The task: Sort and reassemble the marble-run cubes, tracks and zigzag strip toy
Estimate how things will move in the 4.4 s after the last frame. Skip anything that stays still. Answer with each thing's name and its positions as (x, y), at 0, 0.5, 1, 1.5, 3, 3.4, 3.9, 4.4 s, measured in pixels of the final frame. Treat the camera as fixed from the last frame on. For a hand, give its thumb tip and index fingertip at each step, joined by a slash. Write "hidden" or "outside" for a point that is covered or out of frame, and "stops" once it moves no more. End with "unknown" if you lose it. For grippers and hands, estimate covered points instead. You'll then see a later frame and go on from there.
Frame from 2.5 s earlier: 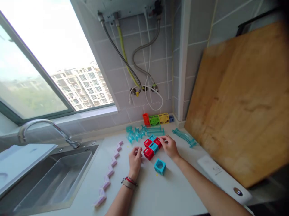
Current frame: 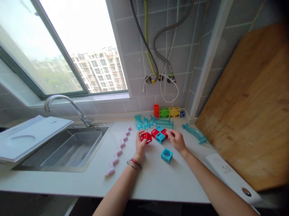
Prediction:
red marble-run cube: (146, 138) (150, 138) (148, 138) (141, 135) (139, 138) stops
left hand: (148, 138)/(144, 132) (151, 138)/(146, 129) (151, 140)/(148, 131) (145, 137)/(143, 136) (158, 144)/(159, 138) (155, 143)/(158, 139) stops
right hand: (168, 131)/(168, 137) (167, 132)/(167, 137) (169, 131)/(168, 134) (169, 131)/(168, 133) (162, 139)/(164, 138) (161, 139)/(164, 138) (163, 136)/(166, 136) (172, 128)/(170, 130)

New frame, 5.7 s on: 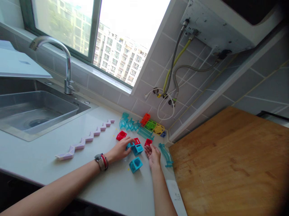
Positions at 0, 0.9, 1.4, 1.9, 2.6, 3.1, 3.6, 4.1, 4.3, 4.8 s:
red marble-run cube: (136, 142) (142, 141) (146, 142) (147, 140) (158, 139) (155, 140) (152, 141) stops
blue marble-run cube: (130, 145) (135, 145) (131, 142) (131, 148) (130, 147) (130, 149) (130, 148) (129, 145) (128, 142) (133, 137)
blue marble-run cube: (137, 149) (143, 151) (146, 151) (144, 148) (137, 149) (138, 149) (138, 149) (137, 145) (136, 141) (138, 145)
blue marble-run cube: (135, 165) (135, 165) (135, 165) (135, 165) (135, 165) (135, 165) (135, 165) (136, 158) (135, 152) (131, 149)
left hand: (129, 148)/(136, 145) (133, 149)/(141, 141) (132, 145)/(136, 139) (136, 151)/(138, 147) (135, 152)/(138, 145) (134, 153)/(139, 145) (134, 153)/(139, 144) (136, 148)/(137, 142) (135, 145)/(135, 139) (134, 140)/(135, 136)

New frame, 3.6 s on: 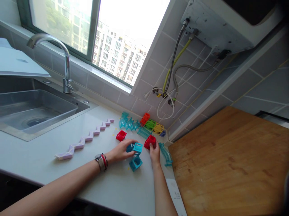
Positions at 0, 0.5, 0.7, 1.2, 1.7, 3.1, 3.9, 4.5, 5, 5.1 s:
blue marble-run cube: (130, 148) (129, 145) (128, 142) (133, 137) (134, 137) (133, 137) (139, 140) (138, 145) stops
blue marble-run cube: (138, 148) (136, 145) (135, 141) (137, 145) (139, 146) (138, 144) (141, 147) (141, 151) stops
blue marble-run cube: (135, 163) (136, 157) (135, 151) (131, 148) (131, 148) (129, 148) (135, 143) (132, 147) stops
left hand: (134, 152)/(139, 144) (136, 148)/(137, 142) (135, 144)/(135, 139) (134, 139)/(135, 136) (133, 137)/(133, 135) (131, 136)/(133, 135) (127, 133)/(125, 127) (125, 138)/(123, 127) (127, 133)/(124, 125) (128, 134)/(125, 126)
right hand: (150, 143)/(154, 139) (153, 142)/(160, 140) (153, 143)/(154, 141) (137, 150)/(140, 139) (143, 144)/(141, 142) (136, 148)/(138, 140) (143, 143)/(145, 138) (160, 142)/(159, 141) (151, 141)/(155, 139) (150, 141)/(155, 139)

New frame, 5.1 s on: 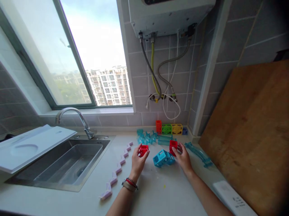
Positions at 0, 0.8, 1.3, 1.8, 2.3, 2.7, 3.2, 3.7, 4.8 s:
red marble-run cube: (143, 151) (150, 150) (149, 151) (155, 156) (155, 156) (154, 157) (155, 157) (151, 156) (153, 161)
red marble-run cube: (173, 149) (176, 145) (172, 145) (161, 152) (161, 152) (160, 153) (161, 153) (157, 151) (160, 155)
red marble-run cube: (174, 145) (182, 140) (179, 142) (169, 147) (168, 148) (167, 148) (168, 149) (164, 146) (167, 148)
left hand: (148, 151)/(143, 144) (154, 156)/(149, 145) (151, 158)/(149, 145) (158, 160)/(155, 147) (158, 161)/(156, 148) (160, 162)/(156, 149) (160, 163)/(157, 150) (157, 159)/(154, 152) (156, 157)/(158, 154)
right hand: (174, 147)/(178, 142) (183, 144)/(185, 141) (181, 144)/(181, 142) (171, 151)/(173, 145) (169, 152)/(171, 146) (169, 153)/(171, 147) (168, 152)/(171, 147) (165, 157)/(168, 145) (164, 157)/(164, 149)

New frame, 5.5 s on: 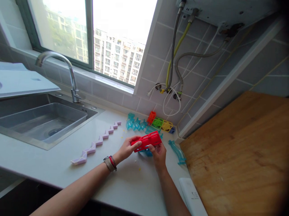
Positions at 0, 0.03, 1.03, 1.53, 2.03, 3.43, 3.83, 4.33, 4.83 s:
red marble-run cube: (136, 145) (136, 144) (155, 134) (157, 130) (157, 119) (141, 114) (140, 115) stops
red marble-run cube: (146, 142) (146, 142) (165, 135) (165, 134) (164, 120) (143, 110) (142, 111) stops
red marble-run cube: (155, 139) (155, 138) (173, 136) (173, 138) (172, 121) (146, 107) (145, 107) (144, 108) (143, 109)
blue marble-run cube: hidden hidden hidden (150, 146) (145, 144) (143, 142) stops
blue marble-run cube: (149, 153) (149, 153) (149, 153) (149, 153) (150, 151) (145, 147) stops
blue marble-run cube: (142, 148) (142, 148) (142, 148) (142, 148) (138, 145) (135, 142) stops
left hand: (142, 142)/(144, 140) (141, 142)/(144, 140) (137, 135)/(137, 140) (139, 138)/(141, 140) (140, 141)/(142, 143) stops
right hand: (150, 145)/(152, 138) (150, 145)/(152, 138) (169, 138)/(166, 138) (168, 139)/(167, 137) (166, 124)/(174, 121) (144, 112)/(147, 109) (143, 112)/(147, 109) stops

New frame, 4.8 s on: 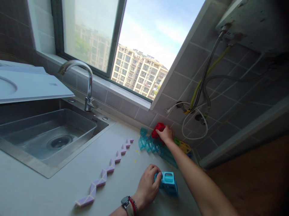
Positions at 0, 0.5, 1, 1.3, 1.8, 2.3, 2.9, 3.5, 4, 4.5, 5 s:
red marble-run cube: (157, 130) (157, 131) (158, 133) (160, 134) (161, 134) stops
red marble-run cube: (160, 126) (159, 128) (161, 130) (163, 130) stops
blue marble-run cube: (168, 178) (168, 178) (168, 178) (168, 178) (168, 178) (168, 178) (168, 178) (168, 178) (176, 181) stops
blue marble-run cube: (173, 188) (173, 188) (173, 188) (173, 188) (173, 188) (173, 188) (173, 188) (173, 188) (184, 194) (186, 196) (187, 197)
blue marble-run cube: (158, 178) (158, 178) (158, 178) (158, 178) (158, 178) (158, 178) (158, 178) (158, 178) (167, 182) (170, 182) (170, 186)
left hand: (161, 173)/(162, 177) (161, 173)/(162, 177) (161, 173)/(163, 178) (161, 173)/(162, 178) (161, 173)/(163, 178) (161, 173)/(162, 178) (162, 175)/(163, 179) (162, 176)/(163, 173) (166, 179)/(165, 171) (168, 187)/(166, 167) (170, 185)/(166, 172)
right hand: (157, 130)/(163, 128) (156, 133)/(160, 127) (162, 133)/(163, 131) (163, 133)/(164, 131) (165, 132)/(164, 132) (168, 134)/(164, 130) (167, 134)/(165, 129) (183, 154)/(180, 152) (185, 183)/(180, 180) (181, 181)/(177, 179) (182, 184)/(175, 177)

